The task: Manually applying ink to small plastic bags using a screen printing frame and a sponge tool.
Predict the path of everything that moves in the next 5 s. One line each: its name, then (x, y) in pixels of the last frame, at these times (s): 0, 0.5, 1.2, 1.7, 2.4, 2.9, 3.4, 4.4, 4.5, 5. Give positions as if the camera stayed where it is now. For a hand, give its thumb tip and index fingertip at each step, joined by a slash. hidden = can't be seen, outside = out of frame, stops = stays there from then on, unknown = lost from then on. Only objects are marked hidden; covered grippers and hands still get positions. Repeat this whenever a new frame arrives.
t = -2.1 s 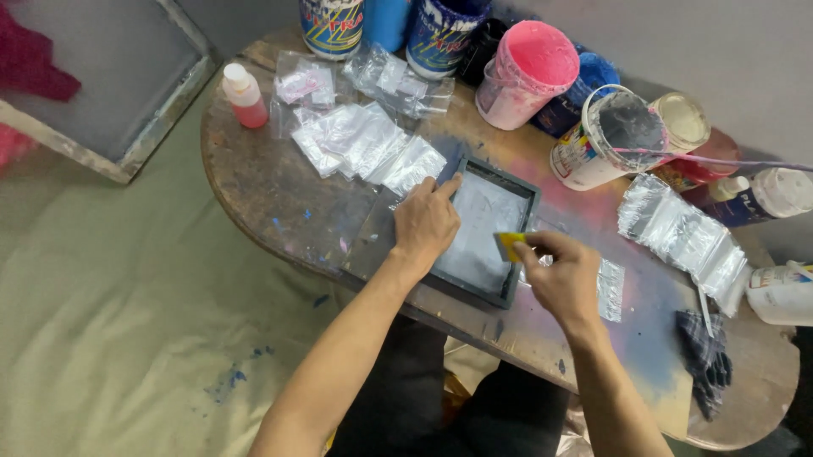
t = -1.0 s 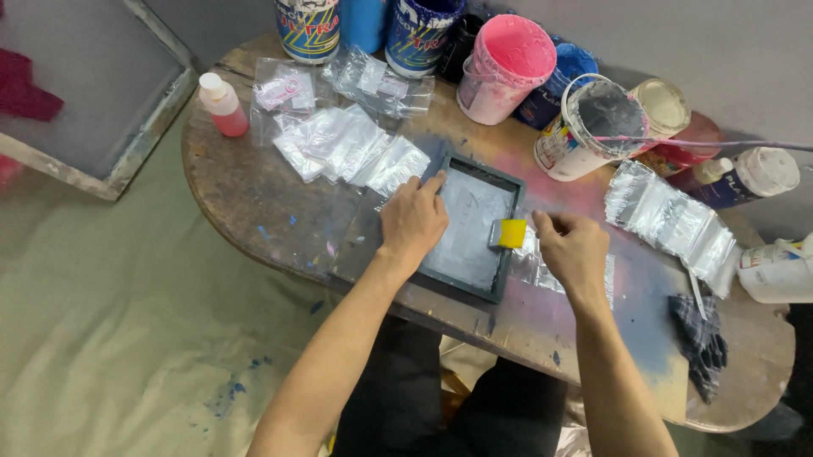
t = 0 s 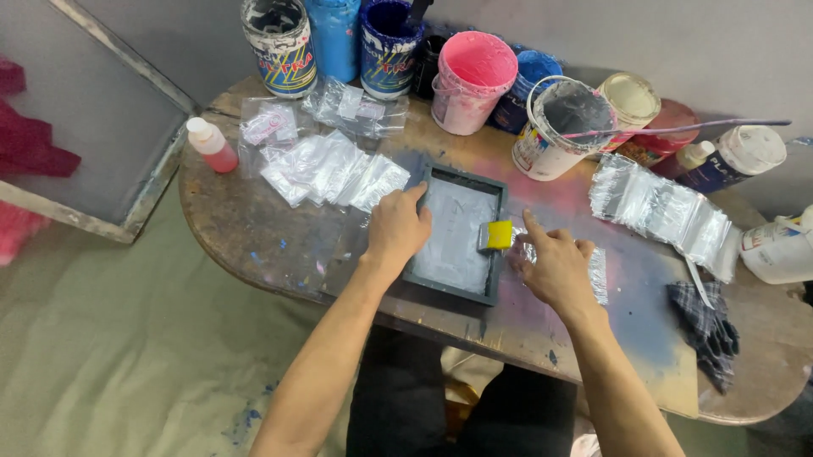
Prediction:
small dark screen printing frame: (455, 235) (463, 229) (463, 229) (462, 230) (460, 225) (440, 194) (460, 194) (622, 294) (632, 297) (639, 300)
left hand: (421, 209)/(421, 187) (424, 202)/(423, 180) (424, 200)/(423, 178) (423, 201)/(422, 180) (421, 197)/(420, 176) (396, 168)/(394, 145) (414, 163)/(412, 140) (592, 263)/(587, 241) (602, 259)/(593, 234) (522, 220)/(525, 219)
right hand: (519, 264)/(527, 215) (523, 264)/(527, 215) (520, 263)/(525, 214) (521, 265)/(525, 213) (521, 265)/(524, 215) (519, 265)/(522, 224) (579, 245)/(580, 241) (662, 321)/(677, 315) (671, 322)/(676, 319) (684, 327)/(691, 328)

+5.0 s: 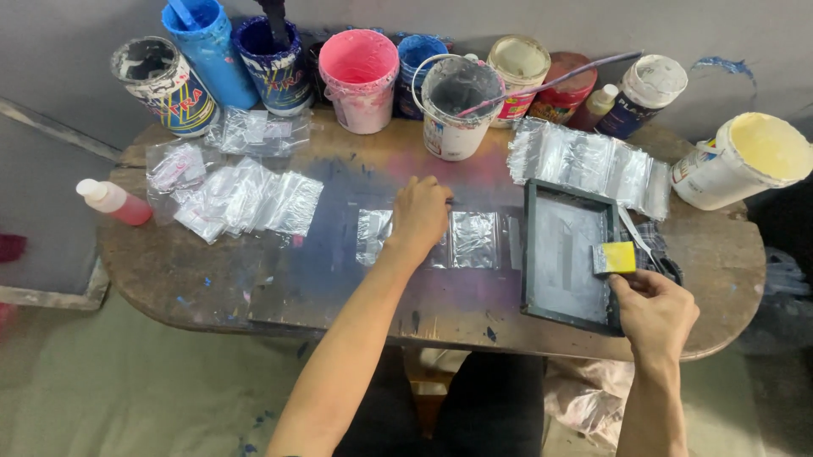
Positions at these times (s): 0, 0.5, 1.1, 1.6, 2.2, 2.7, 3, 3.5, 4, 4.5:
small dark screen printing frame: (572, 256) (572, 258) (549, 256) stops
strip of clear plastic bags: (450, 240) (453, 238) (426, 232) (422, 234) (436, 236) (411, 242) (419, 241) (427, 227) stops
left hand: (444, 203)/(449, 202) (437, 212)/(445, 211) (402, 206)/(405, 213) (402, 209)/(405, 216) (406, 212)/(408, 211) (341, 222)/(347, 215) (349, 223)/(356, 212) (366, 220)/(373, 207) (364, 224)/(360, 219) (356, 221)/(354, 214)
right hand: (614, 275)/(623, 273) (616, 276)/(622, 275) (591, 271)/(598, 269) (591, 273)/(596, 271) (500, 205)/(496, 195) (474, 212)/(475, 213) (490, 214)/(490, 210) (503, 187)/(498, 180) (520, 186)/(517, 179) (518, 184)/(514, 178)

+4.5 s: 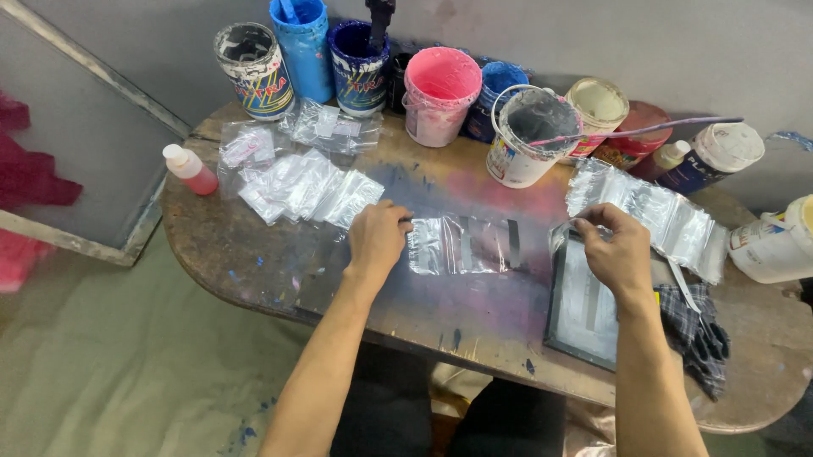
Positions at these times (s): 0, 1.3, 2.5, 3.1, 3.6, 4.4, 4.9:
strip of clear plastic bags: (483, 245) (609, 219) (666, 214) (656, 215) stops
left hand: (408, 228)/(407, 222) (511, 178)/(513, 173) (600, 167)/(610, 159) (593, 180)/(605, 171) (535, 204)/(537, 201) (354, 216)/(354, 217) (361, 201)/(377, 220)
right hand: (579, 223)/(576, 217) (716, 231)/(714, 237) (769, 232)/(763, 230) (744, 233)/(750, 238) (648, 208)/(645, 224) (381, 217)/(385, 216) (364, 203)/(370, 195)

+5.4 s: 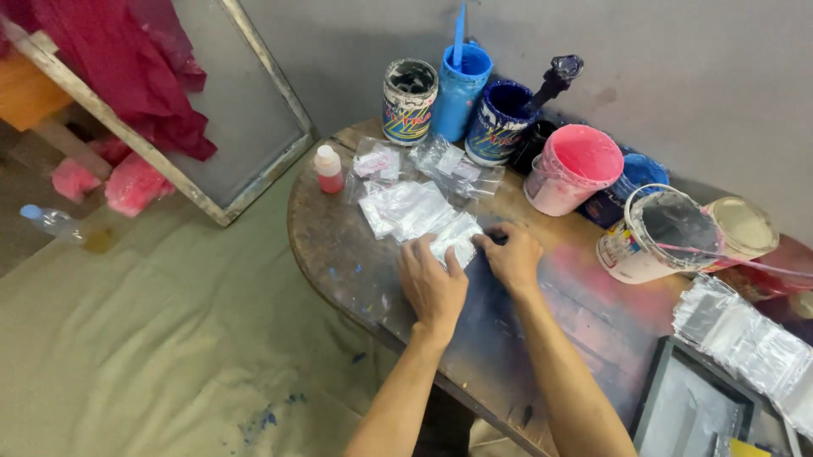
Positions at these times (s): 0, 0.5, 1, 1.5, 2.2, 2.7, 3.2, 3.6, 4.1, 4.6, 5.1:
small dark screen printing frame: (696, 413) (696, 413) (696, 413) (696, 413) (696, 413) (696, 413) (696, 413) (696, 413) outside (749, 412) (721, 405)
strip of clear plastic bags: (453, 240) (453, 237) (470, 228) (494, 264) (546, 318) (563, 325) (568, 334) (566, 326) stops
left hand: (447, 249)/(435, 236) (450, 261)/(424, 234) (453, 261)/(432, 241) (454, 266)/(435, 244) (462, 268)/(449, 228) (534, 314)/(542, 295) (541, 351)/(545, 318) (600, 380)/(613, 347) (605, 389)/(615, 353) (600, 360)/(601, 341) (604, 362)/(600, 341)
right hand: (474, 237)/(486, 230) (466, 214)/(481, 223) (504, 231)/(504, 238) (541, 298)/(546, 307) (566, 351)/(607, 327) (547, 360)/(579, 340) (569, 374)/(601, 361) outside outside (671, 446)/(677, 445) (672, 449)/(681, 448)

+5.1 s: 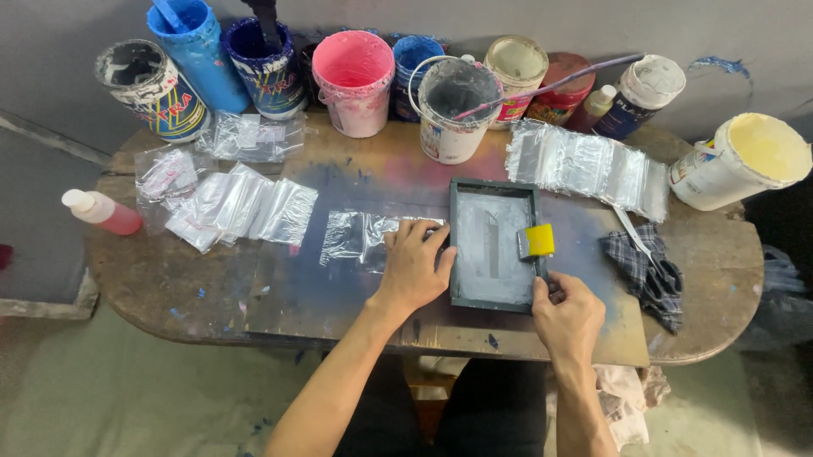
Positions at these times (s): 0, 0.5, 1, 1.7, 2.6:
long purple stirring stick: (547, 86) (547, 86) (547, 86) (547, 86) (542, 70)
right hand: (540, 282)/(549, 277) (542, 281)/(551, 275) (540, 281)/(548, 275) (551, 260)/(566, 262) (551, 54)/(542, 70)

